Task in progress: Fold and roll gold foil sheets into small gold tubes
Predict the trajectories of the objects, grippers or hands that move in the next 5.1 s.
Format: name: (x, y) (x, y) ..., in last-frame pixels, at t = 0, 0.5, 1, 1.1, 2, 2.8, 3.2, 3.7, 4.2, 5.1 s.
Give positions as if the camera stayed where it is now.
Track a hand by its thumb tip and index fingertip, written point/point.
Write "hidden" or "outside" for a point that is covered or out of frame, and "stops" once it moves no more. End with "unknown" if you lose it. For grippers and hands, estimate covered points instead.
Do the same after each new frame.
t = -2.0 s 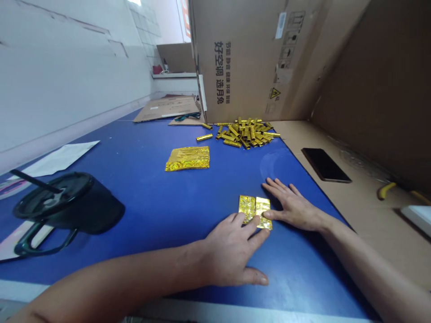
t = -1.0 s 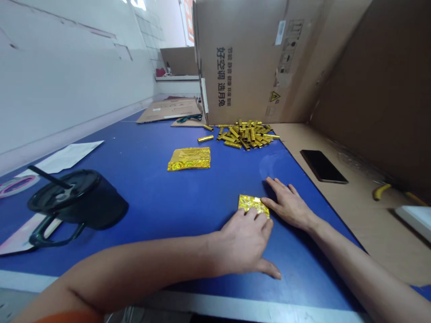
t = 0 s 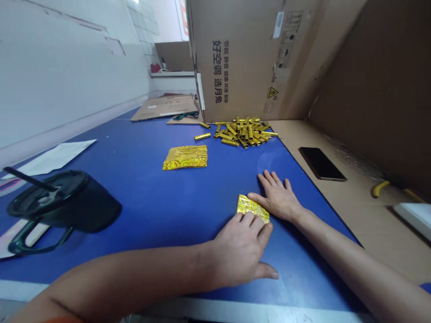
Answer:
left hand: (281, 281)/(272, 226) (252, 270)/(255, 213) (263, 278)/(259, 216) (264, 277)/(260, 217) (266, 282)/(262, 223) (265, 281)/(260, 224) (266, 283)/(258, 226) (266, 286)/(258, 226) (268, 281)/(263, 227) (268, 280)/(263, 230)

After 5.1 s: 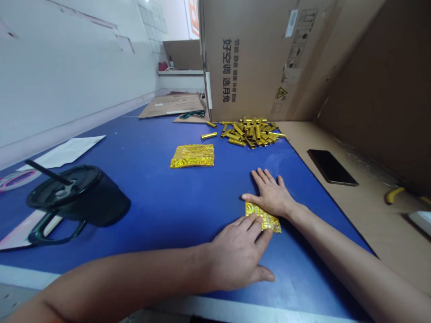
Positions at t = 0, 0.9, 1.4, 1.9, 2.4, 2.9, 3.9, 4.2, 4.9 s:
left hand: (277, 283)/(272, 232) (291, 317)/(284, 235) outside/(294, 243) outside/(293, 246) outside/(292, 245) outside/(293, 246) (257, 228)/(256, 230) (258, 228)/(257, 230) (262, 235)/(263, 229)

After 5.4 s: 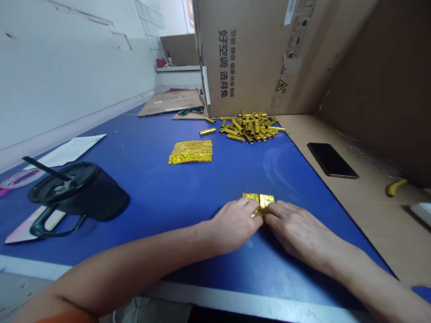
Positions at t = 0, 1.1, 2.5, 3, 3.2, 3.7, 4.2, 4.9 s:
left hand: (256, 223)/(257, 221) (253, 219)/(259, 213) (247, 212)/(251, 214) (248, 212)/(249, 212) (246, 211)/(250, 212) (244, 215)/(257, 214) (252, 245)/(253, 215) (255, 269)/(257, 216)
right hand: (270, 222)/(267, 229) (275, 219)/(265, 224) (279, 214)/(270, 218) (276, 213)/(269, 216) (278, 214)/(271, 218) (276, 220)/(263, 223) (278, 223)/(266, 226) (282, 246)/(264, 214)

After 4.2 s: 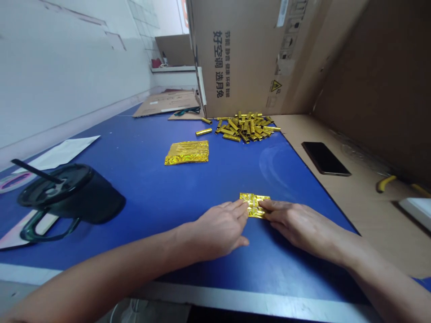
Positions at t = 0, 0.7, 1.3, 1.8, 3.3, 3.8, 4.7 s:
small gold foil sheet: (255, 205) (256, 206) (255, 206) (259, 203) (256, 207) (260, 194) (261, 205)
left hand: (248, 244)/(250, 214) (252, 267)/(253, 214) (248, 222)/(247, 217) (247, 209)/(249, 210) (250, 204)/(247, 205) (251, 193)/(250, 193) (262, 200)/(260, 210)
right hand: (273, 220)/(261, 224) (277, 243)/(260, 212) (275, 221)/(260, 217) (272, 216)/(264, 214) (268, 198)/(267, 202) (270, 190)/(269, 195) (273, 191)/(273, 202)

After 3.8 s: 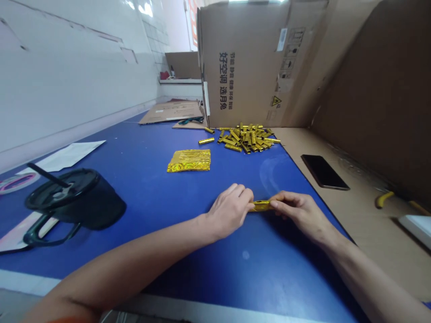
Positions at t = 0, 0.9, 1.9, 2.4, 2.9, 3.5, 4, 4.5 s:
small gold foil sheet: (261, 205) (262, 217) (265, 214) (268, 212) (266, 228) (269, 226) (269, 230) (263, 208)
left hand: (252, 204)/(251, 204) (263, 212)/(261, 222) (256, 227)/(262, 214) (269, 221)/(262, 223) (259, 230)/(260, 234) (262, 237)/(264, 233) (258, 242)/(265, 239) (254, 210)/(258, 215)
right hand: (271, 202)/(270, 207) (274, 203)/(274, 214) (275, 197)/(273, 206) (274, 197)/(275, 207) (270, 206)/(272, 215) (268, 200)/(270, 212) (266, 203)/(269, 214) (271, 200)/(270, 206)

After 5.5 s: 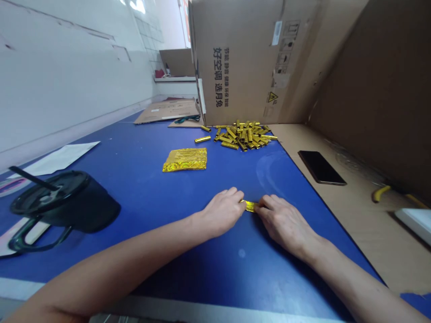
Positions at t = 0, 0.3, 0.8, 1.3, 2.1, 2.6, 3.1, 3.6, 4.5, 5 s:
small gold foil sheet: (251, 206) (250, 206) (251, 207) (251, 206) (249, 207) (251, 208) (253, 205) (249, 205) (243, 191) (250, 193)
left hand: (244, 208)/(241, 210) (243, 209)/(241, 210) (243, 209)/(242, 209) (243, 207)/(241, 209) (243, 213)/(240, 216) (247, 229)/(247, 210) (254, 242)/(246, 208) (252, 246)/(245, 206) (256, 235)/(255, 197) (250, 233)/(247, 196)
right hand: (262, 212)/(257, 216) (264, 213)/(261, 220) (262, 211)/(257, 215) (262, 211)/(257, 215) (263, 215)/(259, 219) (259, 222)/(258, 221) (249, 234)/(243, 206) (256, 235)/(254, 206) (244, 243)/(247, 208) (264, 211)/(255, 196)

